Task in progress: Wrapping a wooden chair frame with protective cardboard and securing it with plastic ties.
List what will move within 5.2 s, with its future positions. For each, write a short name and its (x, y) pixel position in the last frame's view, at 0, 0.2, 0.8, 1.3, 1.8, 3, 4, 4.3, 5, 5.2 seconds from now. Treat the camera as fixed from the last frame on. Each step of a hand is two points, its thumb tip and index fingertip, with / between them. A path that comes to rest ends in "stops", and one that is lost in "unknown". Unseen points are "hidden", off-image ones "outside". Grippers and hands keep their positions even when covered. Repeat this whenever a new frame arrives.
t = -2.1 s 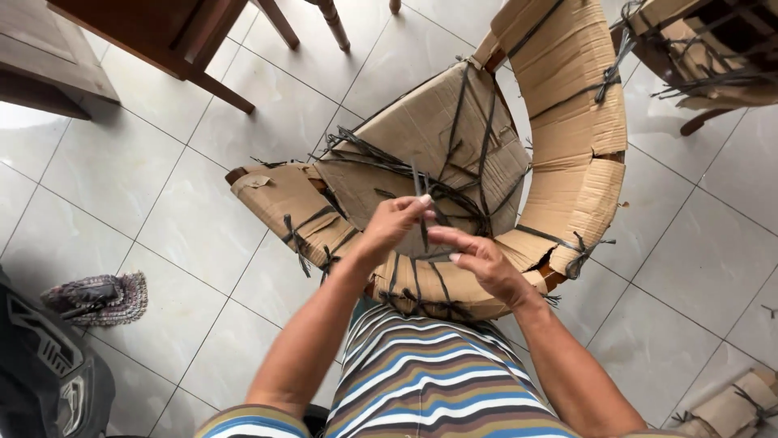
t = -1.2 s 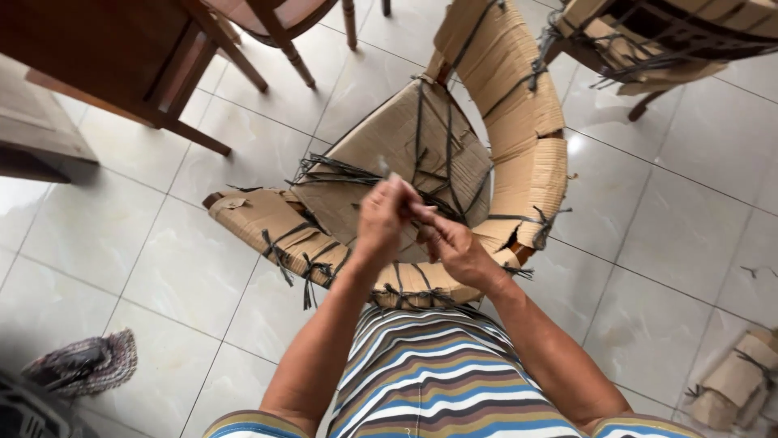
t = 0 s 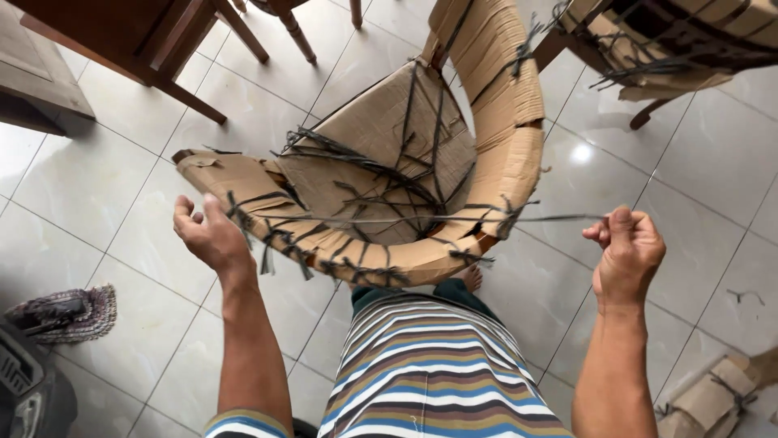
black plastic tie: (425, 219) (536, 229) (610, 204) (578, 117) (682, 17) hidden (516, 14) (515, 6) (514, 4) (507, 9)
left hand: (203, 198)/(184, 199) (469, 224)/(465, 204) (603, 164)/(605, 173) (446, 94)/(457, 96) (464, 99)/(472, 104) (453, 77)/(457, 82) outside/(511, 0) outside/(522, 4) outside/(520, 18) outside/(523, 15)
right hand: (623, 206)/(611, 226) (618, 226)/(618, 240) (660, 216)/(632, 219) (731, 105)/(713, 124) outside (499, 79)/(502, 85) outside outside outside outside

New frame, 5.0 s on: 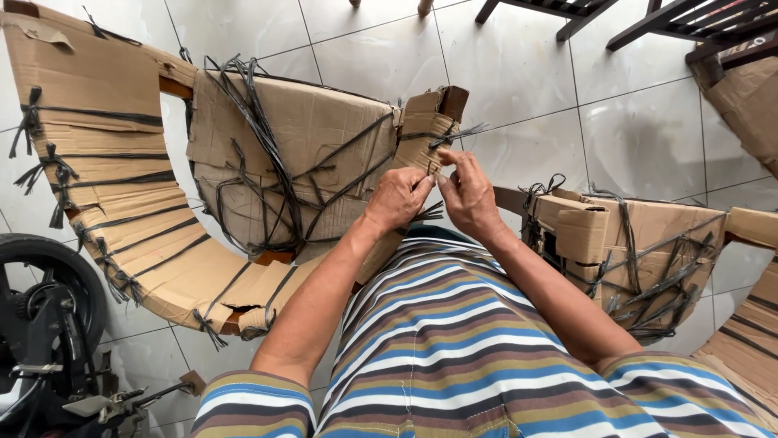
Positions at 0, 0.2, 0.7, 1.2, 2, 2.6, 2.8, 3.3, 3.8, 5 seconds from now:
black plastic tie: (434, 175) (433, 171) (424, 166) (422, 169) (421, 181) (419, 186) (418, 185) (409, 185) stops
left hand: (432, 177)/(419, 194) (433, 179)/(423, 194) (423, 171)/(418, 182) (417, 163)/(413, 180) (423, 190)/(413, 191) (399, 188)/(399, 193) (397, 184)/(399, 188) (313, 235)/(312, 232) (274, 283)/(275, 291) (269, 287)/(267, 285)
right hand: (440, 174)/(440, 157) (437, 169)/(438, 174) (427, 182)/(428, 161) (423, 180)/(420, 164) (423, 181)/(421, 183) (446, 188)/(448, 195) (445, 185)/(443, 194) (494, 178)/(487, 170) (387, 109)/(378, 106) (253, 203)/(254, 199)

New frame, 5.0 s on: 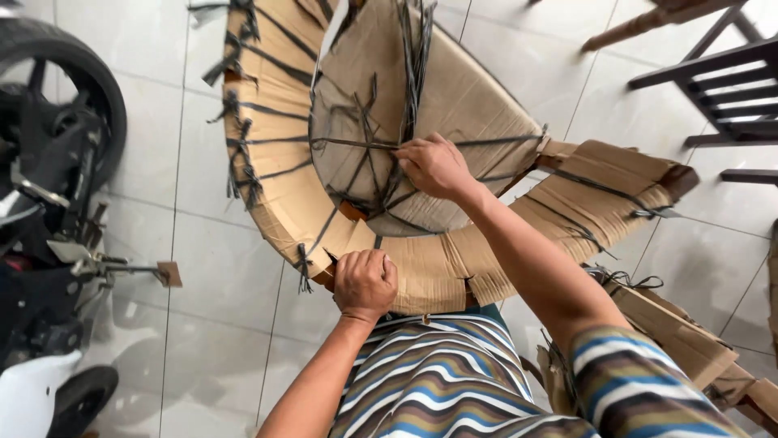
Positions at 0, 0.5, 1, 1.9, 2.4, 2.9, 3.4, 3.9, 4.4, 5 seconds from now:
black plastic tie: (371, 145) (443, 238) (484, 289) (559, 357) (603, 378) (583, 385) (519, 297) (466, 224) (524, 309) (525, 300)
left hand: (384, 260)/(382, 257) (411, 251)/(416, 238) (440, 201)/(444, 223) (480, 267)/(484, 226) (644, 348)/(643, 366) (465, 216)/(466, 224) (470, 223)/(464, 231) (463, 198)/(467, 208) (507, 260)/(498, 269) (523, 301)/(516, 301)
right hand: (399, 162)/(395, 157) (474, 244)/(476, 213) (541, 354)/(530, 352) outside (595, 405)/(593, 350) (589, 409)/(578, 401) (501, 273)/(497, 270) (492, 270)/(491, 261) (523, 323)/(511, 325) (533, 306)/(528, 312)

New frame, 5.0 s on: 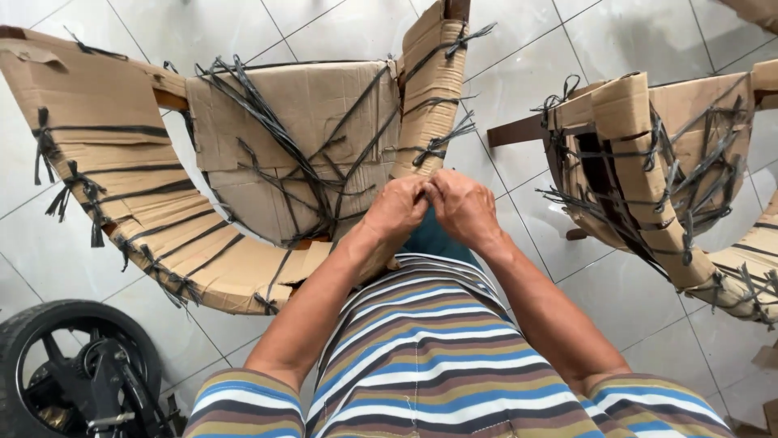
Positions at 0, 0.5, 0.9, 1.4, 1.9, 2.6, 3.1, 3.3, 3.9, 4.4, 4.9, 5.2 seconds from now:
black plastic tie: (425, 186) (429, 182) (429, 186) (419, 176) (404, 189) (418, 191) (428, 192) (422, 193) (430, 192) (425, 195) (434, 198) (429, 195)
left hand: (428, 188)/(430, 193) (427, 182)/(412, 199) (418, 169)/(413, 187) (415, 163)/(412, 179) (403, 154)/(407, 157) (400, 197)/(389, 201) (406, 177)/(399, 194) (407, 179)/(405, 179) (407, 188)/(405, 187) (407, 201)/(400, 197) (419, 180)/(421, 187) (429, 200)/(432, 190)
right hand: (425, 185)/(432, 193) (435, 179)/(432, 184) (444, 183)/(446, 189) (413, 187)/(420, 164) (412, 194)/(415, 193) (448, 195)/(445, 203) (448, 184)/(443, 200) (447, 186)/(441, 201) (454, 191)/(450, 202) (445, 193)/(443, 203) (458, 197)/(450, 208) (433, 190)/(433, 201)

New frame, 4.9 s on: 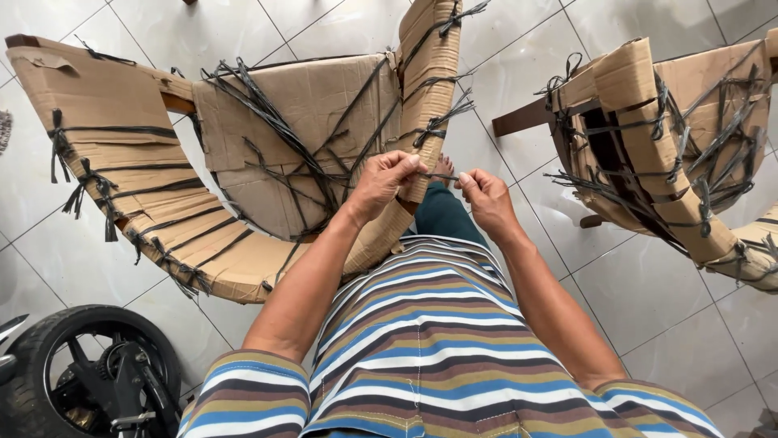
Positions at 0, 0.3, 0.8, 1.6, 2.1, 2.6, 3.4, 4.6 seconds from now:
left hand: (421, 157)/(424, 165) (433, 179)/(436, 169) (436, 181)/(437, 177) (439, 176)/(438, 174) (435, 168)/(436, 169) (437, 170)/(439, 178) (415, 168)/(419, 151) (415, 173)/(410, 176)
right hand: (462, 175)/(455, 186) (435, 165)/(435, 176) (452, 182)/(444, 194) (451, 171)/(451, 180) (440, 166)/(446, 178) (435, 161)/(440, 177) (441, 158)/(440, 175) (442, 162)/(446, 180)

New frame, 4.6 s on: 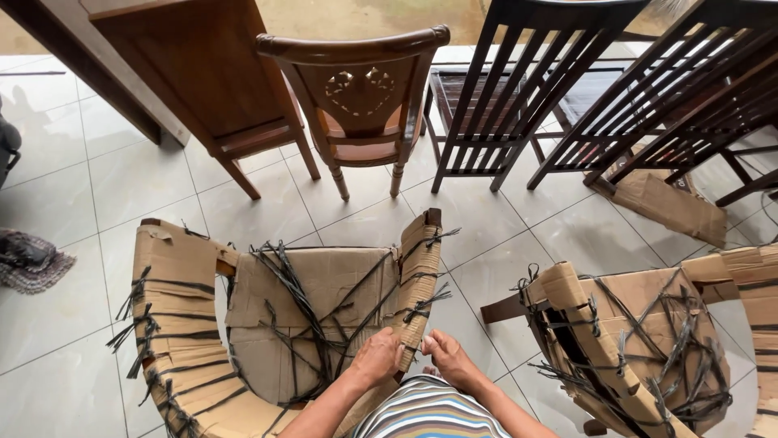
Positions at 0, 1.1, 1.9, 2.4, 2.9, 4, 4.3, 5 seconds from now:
left hand: (403, 345)/(399, 347) (406, 330)/(413, 340) (423, 345)/(425, 340) (417, 346)/(420, 346) (419, 346)/(419, 344) (410, 342)/(404, 327) (409, 344)/(407, 326) (412, 329)/(413, 334)
right hand: (424, 337)/(426, 352) (432, 337)/(427, 351) (421, 341)/(416, 342) (422, 339)/(409, 333) (420, 340)/(411, 339) (418, 337)/(421, 345) (416, 335)/(417, 342) (414, 337)/(421, 339)

